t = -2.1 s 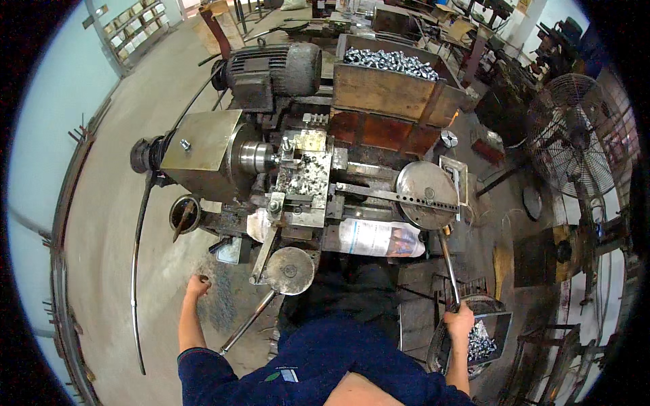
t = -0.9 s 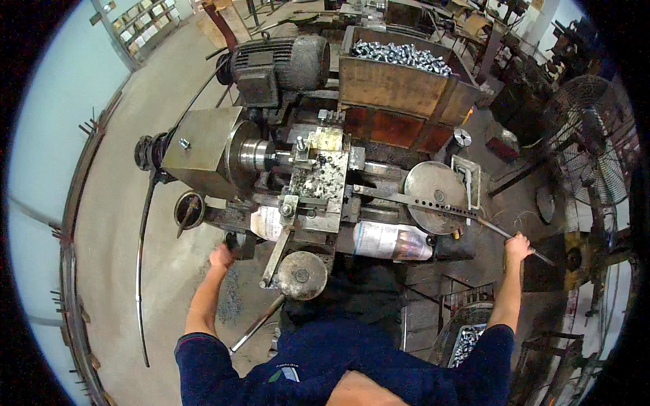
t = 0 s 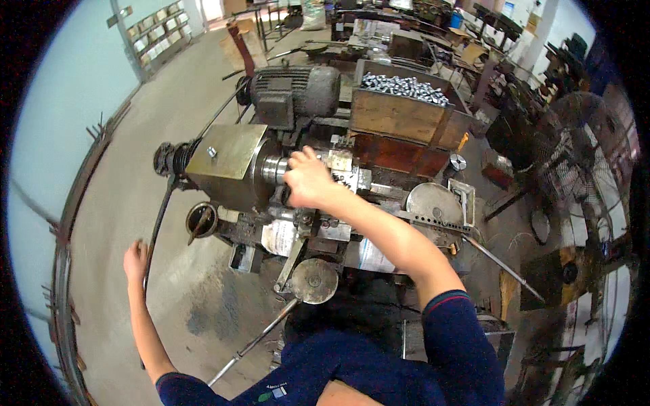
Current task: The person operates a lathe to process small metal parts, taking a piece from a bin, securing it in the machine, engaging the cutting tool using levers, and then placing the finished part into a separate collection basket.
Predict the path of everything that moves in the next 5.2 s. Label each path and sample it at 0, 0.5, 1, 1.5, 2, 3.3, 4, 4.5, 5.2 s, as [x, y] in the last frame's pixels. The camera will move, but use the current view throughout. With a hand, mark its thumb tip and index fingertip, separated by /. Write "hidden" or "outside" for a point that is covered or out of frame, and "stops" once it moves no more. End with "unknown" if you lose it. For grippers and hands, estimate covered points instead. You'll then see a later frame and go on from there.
long curved clamping lever: [151, 254] [171, 241] [173, 235] hidden hidden [172, 231] [172, 264] [165, 253] [154, 259]
small metal fitting: hidden hidden hidden hidden hidden [478, 267] [299, 168] [298, 171] [297, 175]
left hand: [145, 245]/[140, 241] [178, 264]/[176, 264] [175, 257]/[176, 256] [184, 256]/[179, 248] [184, 256]/[181, 249] [170, 255]/[171, 254] [186, 279]/[178, 281] [176, 276]/[170, 276] [230, 261]/[223, 253]
right hand: [299, 196]/[294, 180] [307, 187]/[311, 176] [409, 167]/[417, 139] [490, 347]/[493, 349] [484, 358]/[489, 359] [473, 285]/[474, 271] [302, 193]/[304, 182] [294, 190]/[296, 184] [396, 211]/[392, 192]

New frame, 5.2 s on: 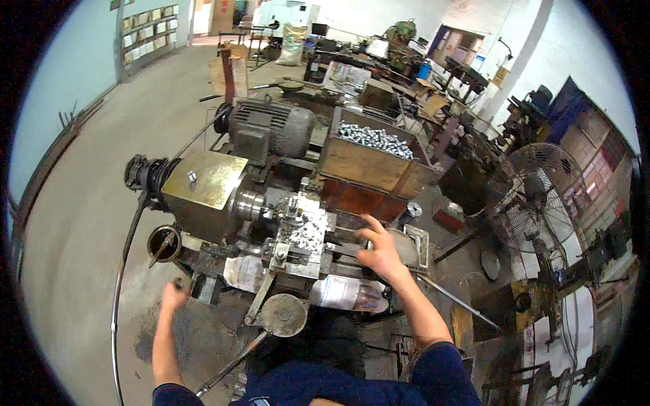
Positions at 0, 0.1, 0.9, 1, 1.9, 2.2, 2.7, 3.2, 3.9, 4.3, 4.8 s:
steel feed lever: [457, 299] [457, 299] [423, 316] [417, 320] [450, 288] [451, 285] [463, 292] stops
long curved clamping lever: [120, 279] [120, 279] [120, 279] [120, 279] [120, 279] [120, 279] [120, 279] [113, 285] [136, 268] [143, 263] [156, 246]
left hand: [187, 290]/[179, 280] [199, 297]/[192, 288] [181, 327]/[180, 323] [183, 328]/[180, 324] [194, 292]/[184, 284] [199, 295]/[189, 293] [189, 297]/[184, 290] [122, 282]/[112, 286] [140, 283]/[140, 281] [138, 281]/[138, 278] [148, 279]/[146, 272]
right hand: [361, 252]/[357, 235] [392, 264]/[390, 249] [430, 352]/[439, 348] [421, 360]/[428, 356] [463, 294]/[466, 293] [462, 289]/[467, 287] [412, 270]/[417, 253] [269, 231]/[270, 219] [380, 170]/[385, 152] [441, 265]/[445, 249] [453, 380]/[456, 381]

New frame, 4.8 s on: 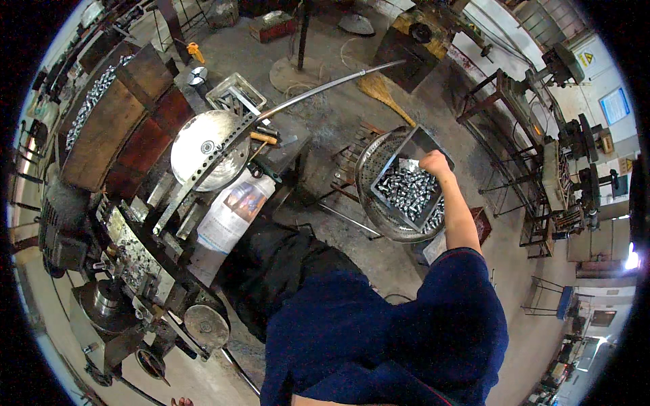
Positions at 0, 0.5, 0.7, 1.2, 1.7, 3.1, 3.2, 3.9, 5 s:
steel feed lever: [325, 86] [325, 86] [325, 86] [325, 86] [325, 86] [325, 86] [325, 86] [325, 86] [317, 114]
long curved clamping lever: [142, 393] [142, 393] [142, 393] [142, 393] [142, 393] outside outside outside outside
small metal fitting: hidden hidden [410, 163] [282, 166] [172, 268] [118, 258] [118, 258] hidden [123, 267]
left hand: [179, 396]/[175, 392] [177, 400]/[173, 397] [175, 399]/[172, 396] [141, 369]/[126, 357] [158, 303]/[145, 279] outside outside outside [215, 371]/[209, 370]
right hand: [422, 161]/[427, 158] [416, 167]/[422, 161] [413, 165]/[421, 160] [307, 190]/[288, 173] [192, 309]/[165, 308] [128, 285]/[122, 280] [128, 285]/[122, 280] [132, 284]/[127, 277] [347, 120]/[346, 108]

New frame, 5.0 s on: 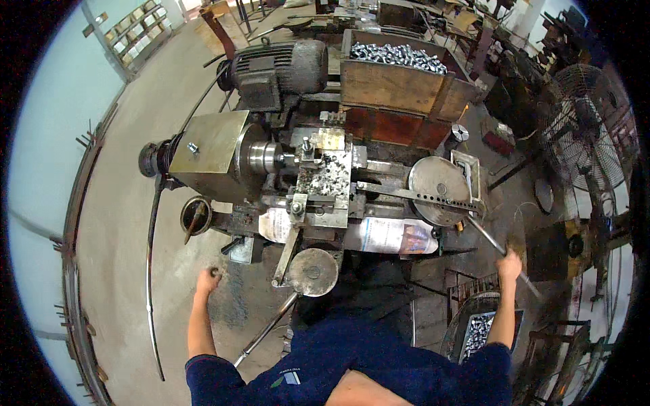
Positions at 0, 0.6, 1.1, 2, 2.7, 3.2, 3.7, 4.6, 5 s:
steel feed lever: [494, 244] [461, 264] [504, 235] [517, 244] stops
long curved clamping lever: [149, 269] [149, 269] [149, 269] [149, 269] [166, 240] [167, 241] [168, 231] [174, 215] [174, 215]
left hand: [221, 276]/[218, 270] [228, 272]/[226, 267] [241, 245]/[231, 241] [189, 237]/[187, 228] [176, 264]/[172, 260] [176, 260]/[174, 257] [176, 258]/[176, 253] [178, 264]/[175, 259] [178, 265]/[172, 259]
right hand: [500, 265]/[507, 258] [460, 302]/[466, 297] [513, 245]/[519, 244] [394, 195]/[392, 169] [294, 180]/[296, 171] [410, 94]/[412, 71] [505, 252]/[510, 240] [494, 332]/[498, 334] [499, 328]/[500, 328]

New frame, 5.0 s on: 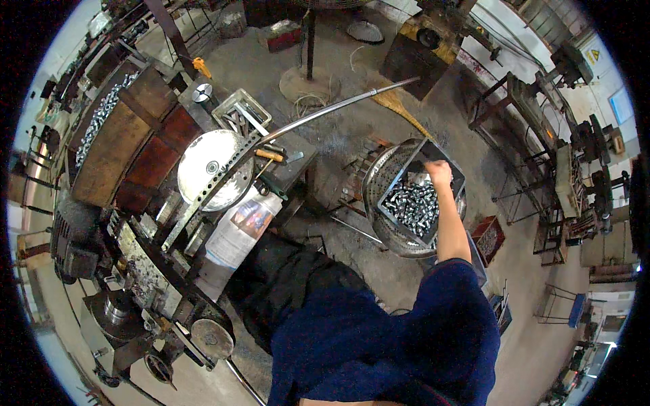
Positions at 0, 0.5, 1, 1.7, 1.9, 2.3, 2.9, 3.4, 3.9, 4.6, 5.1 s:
steel feed lever: [337, 105] [337, 105] [337, 105] [337, 105] [337, 105] [337, 105] [337, 105] [328, 115] [325, 159] [327, 146] [319, 103]
long curved clamping lever: [147, 395] [147, 395] [147, 395] [147, 395] outside outside outside stops
small metal fitting: [425, 167] [222, 241] [182, 291] hidden hidden hidden [125, 291] stops
left hand: outside [147, 316]/[158, 302] [165, 323]/[177, 322] outside outside outside [187, 400]/[181, 401] [203, 364]/[194, 358] [233, 381]/[229, 378] [204, 368]/[198, 367] [205, 347]/[207, 354]
right hand: [423, 169]/[425, 167] [244, 276]/[215, 262] [199, 333]/[177, 330] [136, 292]/[131, 284] [138, 292]/[132, 284] [126, 299]/[124, 288] [122, 296]/[114, 292] [278, 128]/[268, 116] [364, 179]/[367, 166] [362, 154]/[370, 145] [334, 98]/[336, 89]

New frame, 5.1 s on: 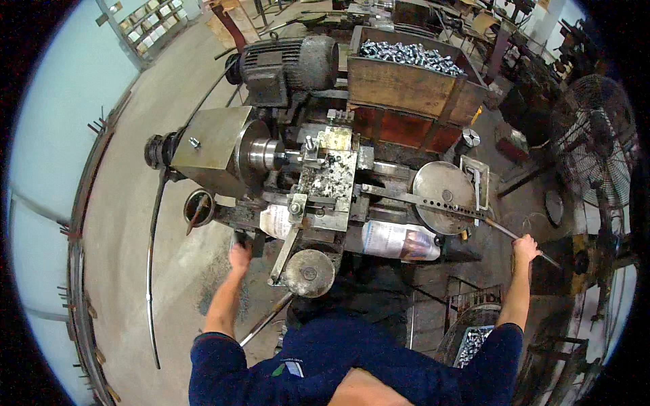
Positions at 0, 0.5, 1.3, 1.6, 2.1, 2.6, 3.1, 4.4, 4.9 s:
steel feed lever: [511, 234] [523, 256] stops
long curved clamping lever: [150, 259] [150, 259] [168, 248] [168, 237] [176, 223] [165, 247] [150, 283] stops
small metal fitting: [292, 156] [292, 156] [358, 99] [386, 77] hidden hidden hidden hidden hidden
small metal fitting: hidden hidden hidden hidden hidden hidden hidden [320, 213] [293, 158]
left hand: [248, 243]/[240, 246] [237, 254]/[233, 245] [177, 265]/[173, 266] [180, 258]/[182, 253] [176, 253]/[177, 251] [173, 250]/[171, 247] [175, 254]/[175, 251] [318, 208]/[321, 221] [214, 219]/[220, 222]
right hand: [520, 243]/[526, 240] [489, 245]/[504, 223] [298, 177]/[300, 165] [384, 107]/[389, 92] [473, 252]/[484, 231] [491, 348]/[496, 350] [489, 344]/[494, 346] [329, 254]/[322, 230] [307, 187]/[302, 171]

